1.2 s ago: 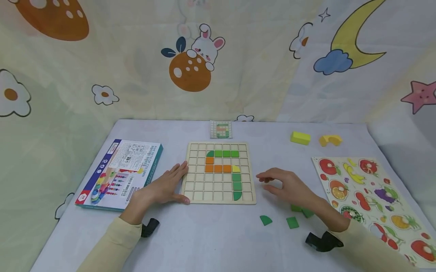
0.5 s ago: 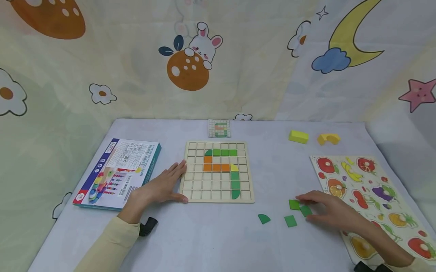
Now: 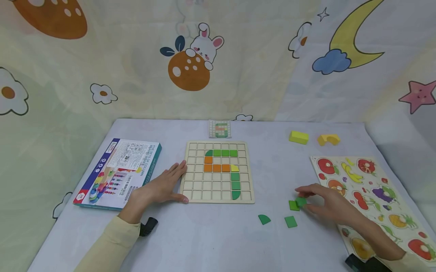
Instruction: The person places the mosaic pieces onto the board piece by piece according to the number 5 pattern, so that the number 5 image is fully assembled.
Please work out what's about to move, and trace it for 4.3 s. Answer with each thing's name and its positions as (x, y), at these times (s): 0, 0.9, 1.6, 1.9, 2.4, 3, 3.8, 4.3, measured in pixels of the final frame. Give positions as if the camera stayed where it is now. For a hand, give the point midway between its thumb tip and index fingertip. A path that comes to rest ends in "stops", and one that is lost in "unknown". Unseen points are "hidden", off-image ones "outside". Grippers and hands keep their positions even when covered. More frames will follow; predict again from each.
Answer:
green square mosaic tile: (301, 202) (226, 195) stops
green square mosaic tile: (291, 221) (291, 221) (291, 221) (291, 221) (290, 221) (243, 197) (216, 194) (216, 195)
right hand: (300, 201) (224, 196) (252, 192) (277, 210) (288, 224) (241, 199) (214, 196) (228, 193)

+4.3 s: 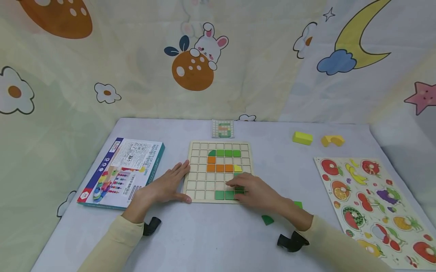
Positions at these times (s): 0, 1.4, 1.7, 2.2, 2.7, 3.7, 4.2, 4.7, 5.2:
green quarter-circle mosaic tile: (268, 220) (265, 210) (251, 201) (210, 194) stops
lime green square mosaic tile: (298, 206) (298, 206) (298, 206) (298, 206) (298, 206) (298, 206) (298, 206) (297, 204) (245, 182)
right hand: (232, 193) (262, 213) (249, 203) (207, 195) (205, 195) (226, 193) (286, 206) (293, 205) (242, 184)

